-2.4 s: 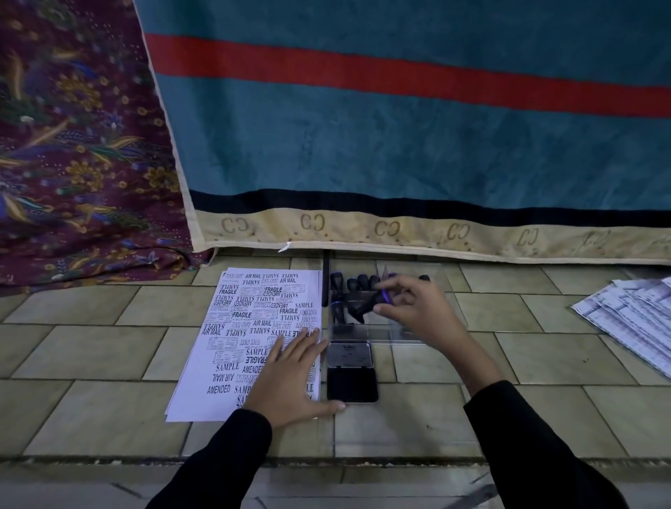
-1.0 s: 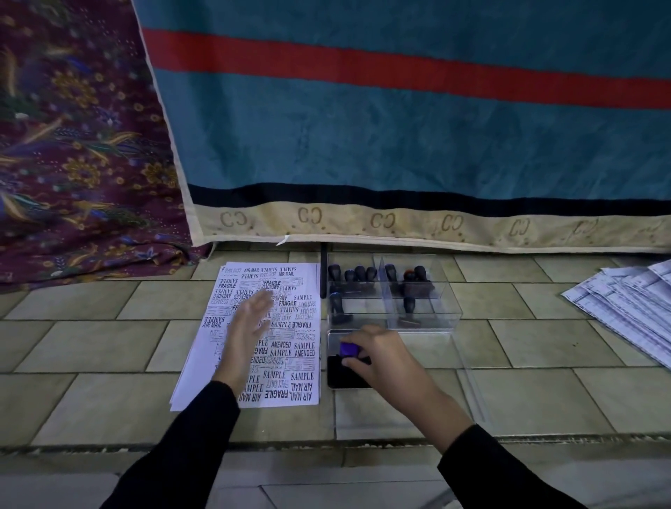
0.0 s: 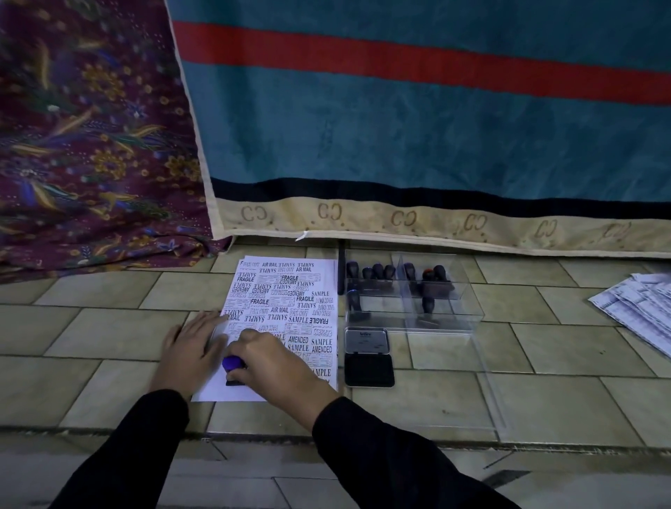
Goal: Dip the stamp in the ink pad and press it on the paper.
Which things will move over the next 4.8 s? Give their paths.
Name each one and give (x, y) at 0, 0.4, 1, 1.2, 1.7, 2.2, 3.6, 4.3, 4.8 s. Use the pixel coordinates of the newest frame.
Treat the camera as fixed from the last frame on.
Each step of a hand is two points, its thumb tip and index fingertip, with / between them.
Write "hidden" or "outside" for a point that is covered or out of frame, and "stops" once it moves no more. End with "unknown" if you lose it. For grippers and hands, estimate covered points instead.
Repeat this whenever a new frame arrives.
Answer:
purple-topped rubber stamp: (234, 369) (233, 370) (448, 272) (453, 295) (444, 301) stops
blue-topped rubber stamp: (355, 304) (355, 304) (355, 304) (355, 304) (355, 304) (356, 299) (372, 353) (291, 349) (241, 372)
left hand: (223, 335)/(228, 316) (223, 334)/(227, 316) (247, 320)/(244, 299) (335, 362)/(323, 305) (367, 391)/(338, 313) (367, 390)/(342, 319) (364, 388)/(343, 323) (222, 317)/(225, 304) (219, 335)/(225, 317)
right hand: (232, 371)/(228, 354) (237, 369)/(232, 357) (451, 269)/(459, 259) (453, 288)/(452, 281) (453, 293)/(448, 289) (359, 296)/(350, 287) (367, 354)/(366, 340) (287, 343)/(284, 332) (238, 365)/(242, 356)

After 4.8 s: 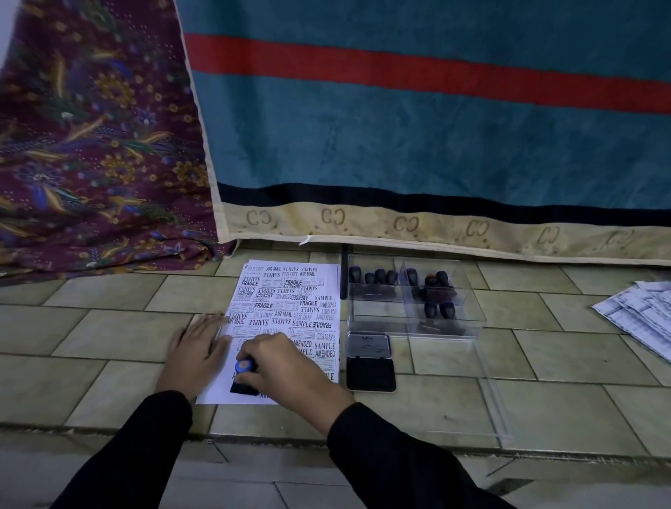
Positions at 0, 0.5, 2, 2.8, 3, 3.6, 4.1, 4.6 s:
blue-topped rubber stamp: (244, 375) (240, 381) (458, 310) stops
blue-topped rubber stamp: (370, 279) (370, 279) (370, 279) (370, 279) (370, 276) (374, 275) (381, 268) (376, 321)
left hand: (224, 338)/(229, 320) (225, 338)/(229, 320) (377, 390)/(336, 311) (379, 393)/(344, 315) stops
right hand: (242, 368)/(245, 359) (244, 374)/(247, 368) (449, 283)/(450, 277) (377, 270)/(382, 265) (370, 273)/(375, 265) (376, 266)/(372, 268) (389, 254)/(383, 256) (382, 309)/(372, 299)

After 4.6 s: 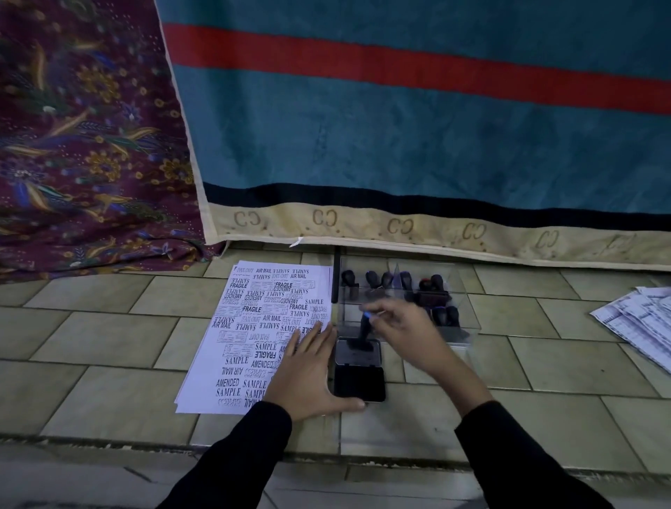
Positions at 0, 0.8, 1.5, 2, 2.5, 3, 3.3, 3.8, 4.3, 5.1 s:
blue-topped rubber stamp: (364, 330) (359, 371) (360, 358) (218, 336) (200, 347) (200, 350) (199, 354) (365, 286) (377, 312) (373, 316)
left hand: (365, 402)/(335, 323) (364, 403)/(335, 323) (261, 301)/(273, 293) (192, 339)/(199, 327) (189, 346)/(197, 324) (189, 347)/(196, 324) (188, 350)/(196, 324) (184, 326)/(195, 309) (345, 333)/(335, 303) (330, 339)/(331, 314)
right hand: (371, 316)/(362, 306) (356, 370)/(354, 353) (354, 356)/(356, 346) (220, 333)/(221, 323) (203, 344)/(205, 334) (211, 342)/(208, 340) (208, 347)/(202, 341) (368, 282)/(373, 272) (376, 307)/(377, 305) (366, 275)/(365, 272)

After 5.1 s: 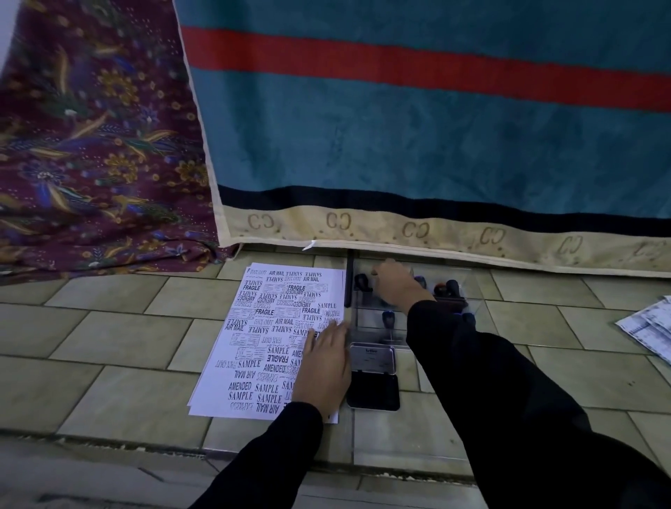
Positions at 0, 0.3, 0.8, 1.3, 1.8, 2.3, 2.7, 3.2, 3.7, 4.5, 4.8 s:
blue-topped rubber stamp: (385, 283) (385, 282) (393, 278) (373, 364) (373, 375) (374, 372) (267, 347) (211, 364) (206, 371) (383, 312) (373, 313)
left hand: (344, 345)/(344, 319) (342, 345)/(345, 318) (344, 342)/(346, 319) (343, 347)/(346, 323) (343, 347)/(348, 327) (310, 313)/(314, 303) (207, 343)/(218, 325) (201, 352)/(204, 323) (204, 352)/(208, 324) (322, 332)/(326, 310) (341, 345)/(346, 326)
right hand: (381, 280)/(380, 277) (387, 281)/(390, 279) (396, 269)/(395, 260) (368, 362)/(368, 348) (367, 375)/(369, 363) (367, 371)/(368, 357) (266, 343)/(268, 327) (213, 362)/(214, 352) (215, 366)/(213, 362) (379, 303)/(384, 296) (372, 306)/(374, 302)

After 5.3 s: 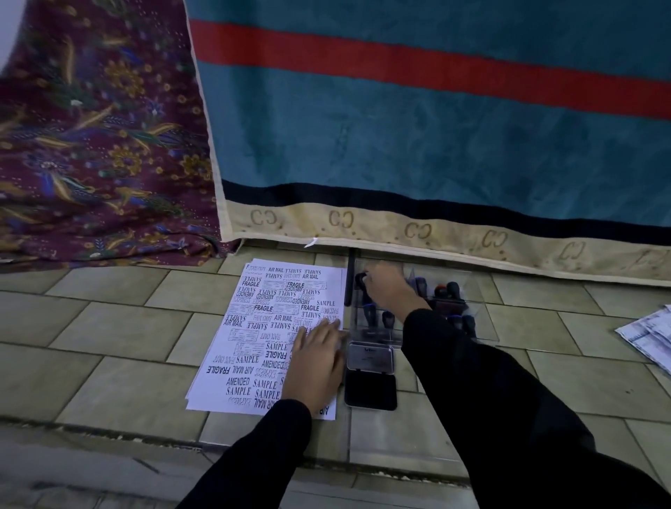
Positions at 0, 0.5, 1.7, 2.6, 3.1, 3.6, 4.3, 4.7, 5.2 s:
purple-topped rubber stamp: (363, 282) (371, 280) (376, 376) (307, 347) (213, 358) (204, 366) (224, 349) (393, 299) (406, 314)
left hand: (341, 345)/(343, 322) (341, 344)/(348, 327) (371, 409)/(352, 339) (240, 327)/(248, 312) (199, 351)/(208, 326) (200, 358)/(210, 328) (201, 346)/(214, 327) (205, 327)/(216, 309) (334, 345)/(348, 325)
right hand: (370, 275)/(368, 281) (366, 278)/(373, 267) (367, 381)/(368, 359) (303, 348)/(302, 322) (207, 361)/(209, 341) (203, 370)/(206, 352) (221, 352)/(224, 332) (392, 290)/(396, 277) (406, 304)/(408, 299)

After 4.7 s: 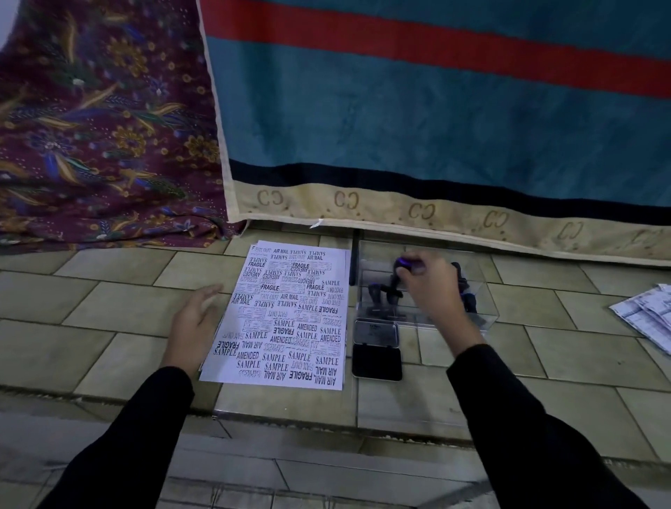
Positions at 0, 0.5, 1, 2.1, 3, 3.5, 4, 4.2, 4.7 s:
purple-topped rubber stamp: (397, 275) (409, 290) stops
indigo-topped rubber stamp: (405, 267) (405, 267) (405, 266) (398, 257) (382, 342) (384, 349) (343, 323) (256, 326) (219, 344)
left hand: (213, 304)/(224, 287) (339, 321)/(352, 302) (338, 324)/(350, 304) (337, 304)/(346, 291) (373, 377)/(358, 319) (373, 376)/(358, 321) (288, 299)/(295, 279) (211, 311)/(221, 298) (208, 335)/(219, 309)
right hand: (396, 267)/(399, 255) (408, 281)/(410, 277) (417, 265)/(412, 268) (404, 249)/(402, 241) (373, 345)/(374, 332) (375, 355)/(379, 340) (342, 327)/(342, 305) (248, 328)/(251, 311) (216, 345)/(215, 333)

